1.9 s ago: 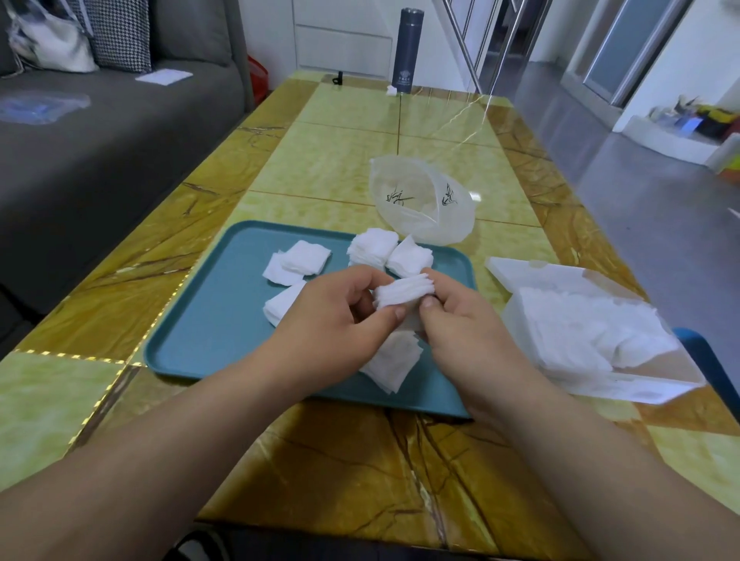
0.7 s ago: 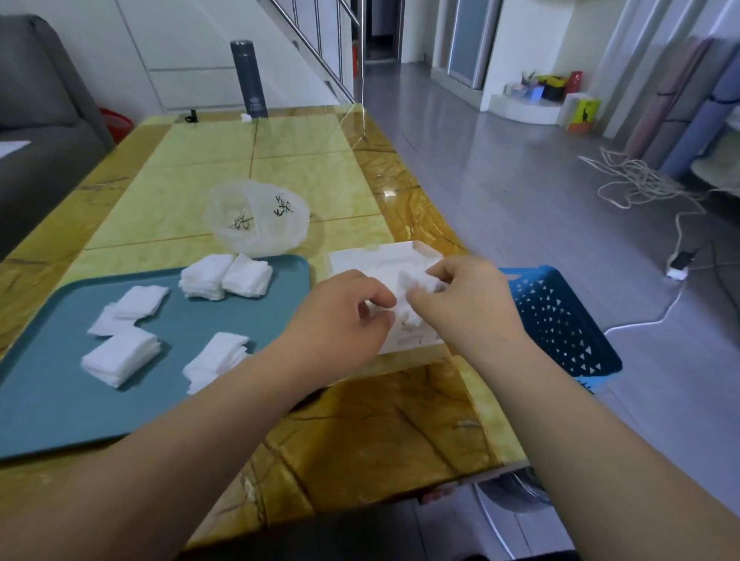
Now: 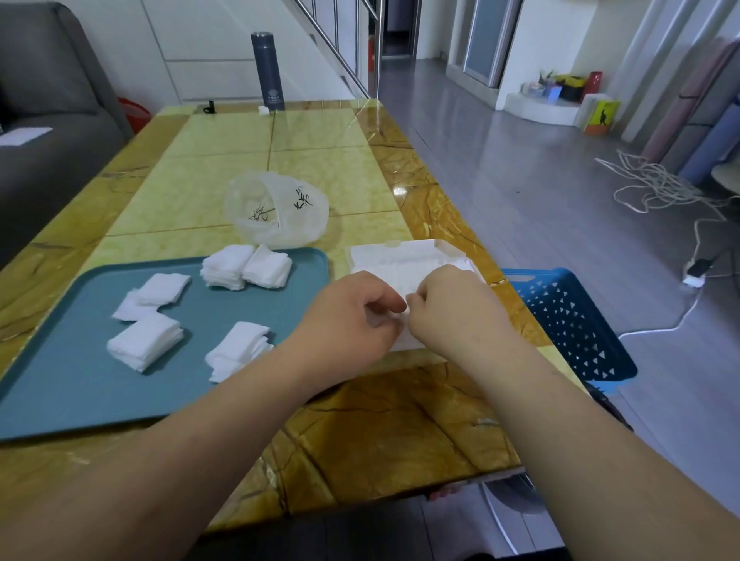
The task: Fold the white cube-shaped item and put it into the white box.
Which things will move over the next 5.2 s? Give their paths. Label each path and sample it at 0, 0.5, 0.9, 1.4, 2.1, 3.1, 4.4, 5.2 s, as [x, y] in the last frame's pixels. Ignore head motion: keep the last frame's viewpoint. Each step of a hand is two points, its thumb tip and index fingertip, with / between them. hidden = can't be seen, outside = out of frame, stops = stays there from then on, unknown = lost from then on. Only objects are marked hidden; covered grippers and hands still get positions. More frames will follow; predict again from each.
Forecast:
stack of white cotton pads: [238, 349] [238, 349] [236, 352] [228, 347] [230, 331] [249, 301] [220, 302] [256, 304]
left hand: [399, 318]/[403, 310] [333, 333]/[341, 315] [240, 343]/[221, 347] [239, 351]/[235, 311] [236, 344]/[228, 332] [217, 310]/[215, 291] [206, 298]/[208, 301] [217, 345]/[219, 312]
right hand: [415, 297]/[432, 313] [341, 256]/[355, 282] [258, 316]/[260, 327] [240, 323]/[243, 320] [250, 319]/[257, 298] [269, 292]/[262, 287] [246, 303]/[225, 294] [270, 305]/[263, 299]

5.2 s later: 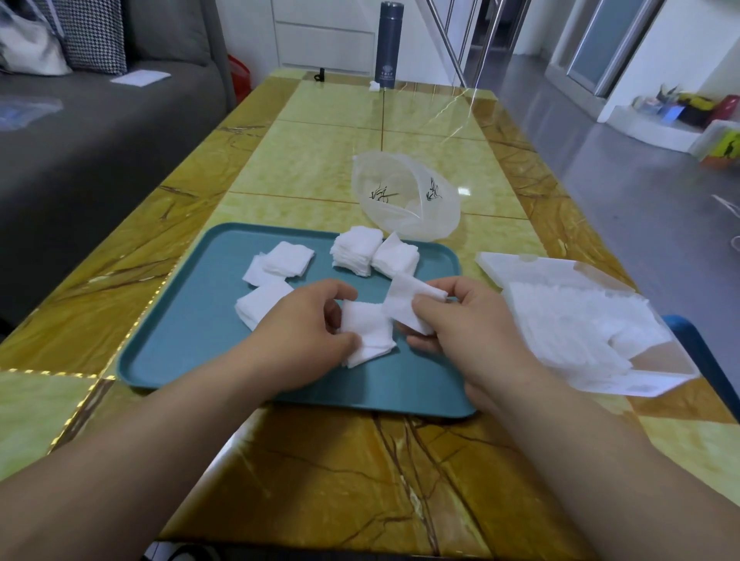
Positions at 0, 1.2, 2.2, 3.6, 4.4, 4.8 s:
stack of white cotton pads: [412, 302] [381, 303] [419, 298] [387, 311] [386, 301] [383, 301]
left hand: [354, 335]/[358, 300] [366, 305]/[363, 264] [376, 346]/[355, 330] [373, 310]/[361, 305] [366, 294]/[383, 298] [356, 288]/[375, 297]
right hand: [419, 305]/[415, 298] [392, 309]/[372, 292] [420, 292]/[417, 291] [401, 289]/[371, 290] [404, 296]/[397, 288] [406, 297]/[408, 292]

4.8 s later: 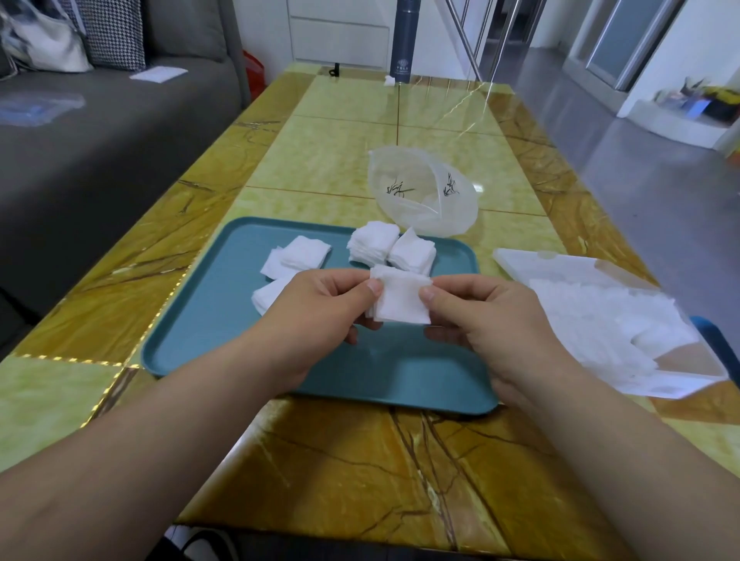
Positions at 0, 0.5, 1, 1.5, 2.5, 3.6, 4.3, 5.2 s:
stack of white cotton pads: [400, 296] [402, 292] [408, 299] [399, 318] [380, 285] [399, 292] [375, 294] [398, 311]
stack of white cotton pads: [268, 296] [268, 296] [268, 296] [268, 296] [305, 312] [325, 366] stops
thin stack of white cotton pads: [305, 252] [305, 252] [305, 252] [305, 252] [305, 252] [321, 264] [365, 301] hidden
left hand: [373, 283]/[392, 292] [363, 280]/[381, 291] [385, 283]/[405, 293] [388, 328]/[388, 321] [318, 294]/[315, 289] [322, 273]/[314, 252] [355, 292]/[354, 283] [392, 322]/[384, 314]
right hand: [423, 293]/[426, 288] [431, 289]/[441, 284] [422, 290]/[432, 287] [423, 321]/[414, 287] [376, 290]/[381, 286] [395, 297]/[398, 288] [384, 290]/[373, 277] [415, 316]/[407, 285]

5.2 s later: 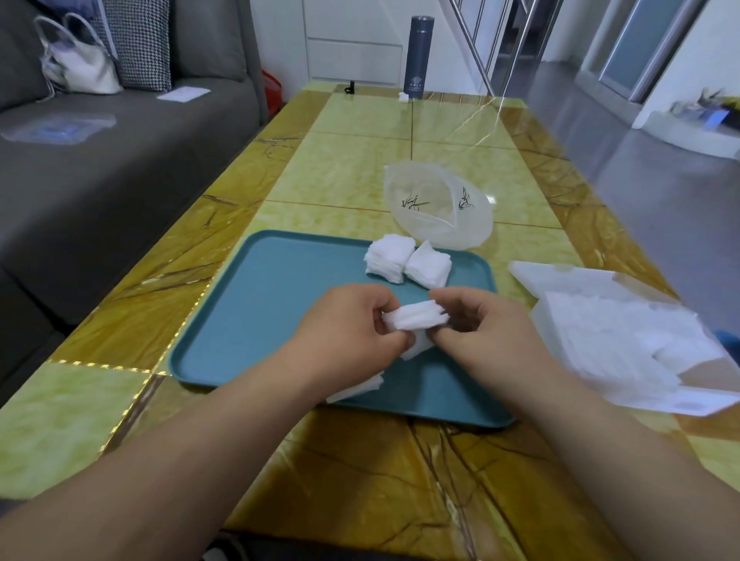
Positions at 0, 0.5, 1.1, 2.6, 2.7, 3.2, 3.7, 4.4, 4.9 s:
stack of white cotton pads: [415, 323] [412, 323] [419, 325] [412, 307] [412, 306] [404, 301] [410, 296] [416, 318] [413, 313]
white cotton pad: hidden hidden hidden [350, 298] [370, 279] [396, 301] [407, 288] hidden hidden
left hand: [410, 334]/[401, 325] [420, 341]/[401, 327] [405, 334]/[407, 321] [350, 286]/[349, 282] [368, 274]/[373, 269] [395, 297]/[385, 297] [396, 294]/[388, 294] [410, 336]/[400, 320] [405, 323]/[403, 319]
right hand: [432, 328]/[424, 297] [436, 329]/[431, 299] [423, 337]/[418, 295] [413, 306]/[425, 278] [413, 307]/[422, 281] [416, 305]/[410, 272] [410, 316]/[418, 268] [436, 324]/[438, 289] [422, 333]/[428, 280]

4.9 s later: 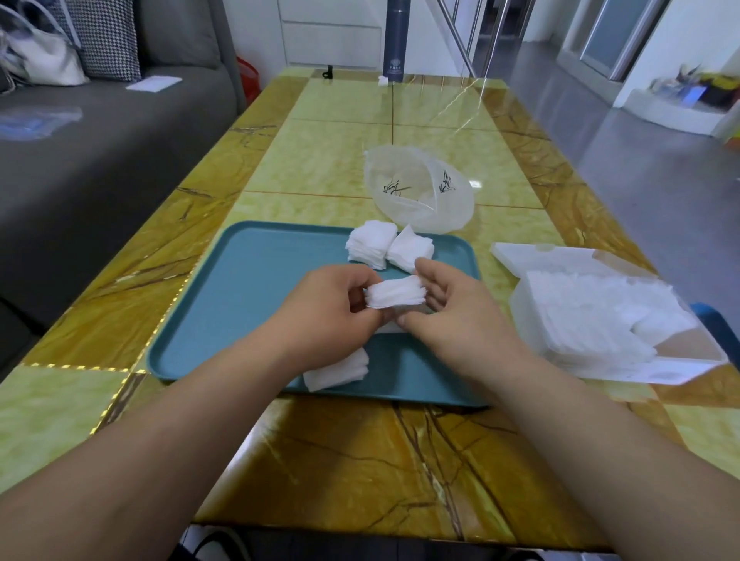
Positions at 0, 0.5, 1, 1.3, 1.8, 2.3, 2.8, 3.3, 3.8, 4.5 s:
stack of white cotton pads: [395, 298] [388, 299] [392, 296] [397, 291] [397, 287] [380, 305] [393, 322] [392, 312] [410, 301] [386, 301]
stack of white cotton pads: [338, 369] [335, 359] [337, 317] [337, 291] [346, 296] [371, 310] [344, 299] [319, 288] [335, 309] [371, 337]
left hand: [388, 309]/[386, 305] [344, 363]/[333, 337] [337, 301]/[339, 295] [323, 272]/[326, 271] [346, 293]/[350, 267] [370, 311]/[365, 282] [391, 341]/[377, 326] [387, 325]/[377, 314] [336, 305]/[332, 273] [365, 339]/[374, 319]
right hand: [404, 318]/[409, 264] [386, 307]/[394, 289] [389, 302]/[396, 289] [391, 296]/[399, 283] [394, 292]/[399, 277] [390, 311]/[377, 287] [412, 334]/[395, 307] [406, 329]/[407, 274] [413, 312]/[421, 295] [387, 328]/[390, 302]

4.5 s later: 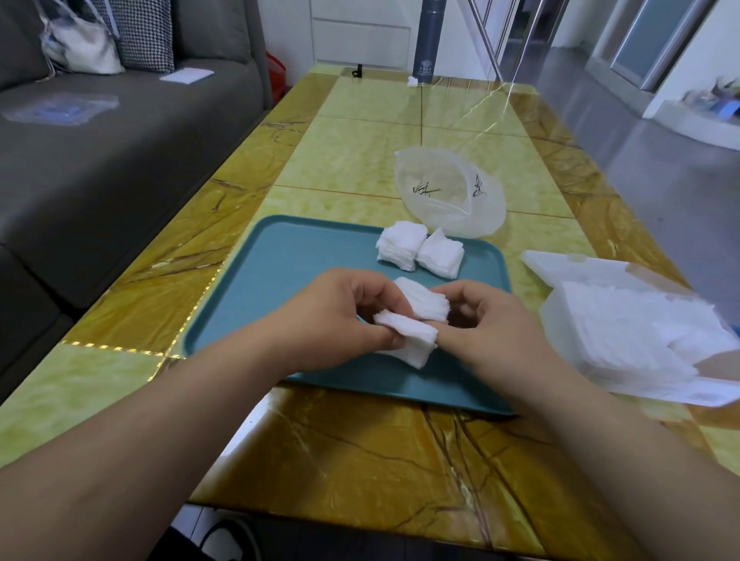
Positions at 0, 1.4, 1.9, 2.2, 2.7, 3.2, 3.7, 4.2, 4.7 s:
stack of white cotton pads: [421, 303] [414, 314] [516, 295] [678, 283] outside [720, 329] hidden hidden hidden
stack of white cotton pads: [406, 338] [415, 323] hidden hidden hidden hidden hidden hidden hidden
left hand: [398, 340]/[408, 320] [423, 341]/[405, 321] [510, 320]/[508, 288] [675, 297]/[703, 283] [723, 367]/[705, 365] [680, 366]/[670, 374] [665, 365]/[681, 372] [661, 365]/[681, 371] [432, 285]/[437, 259]
right hand: [419, 329]/[423, 304] [426, 333]/[430, 275] [521, 323]/[528, 286] [669, 304]/[662, 281] outside [707, 350]/[723, 335] [691, 341]/[691, 351] [716, 349]/[736, 366] [500, 299]/[474, 261]

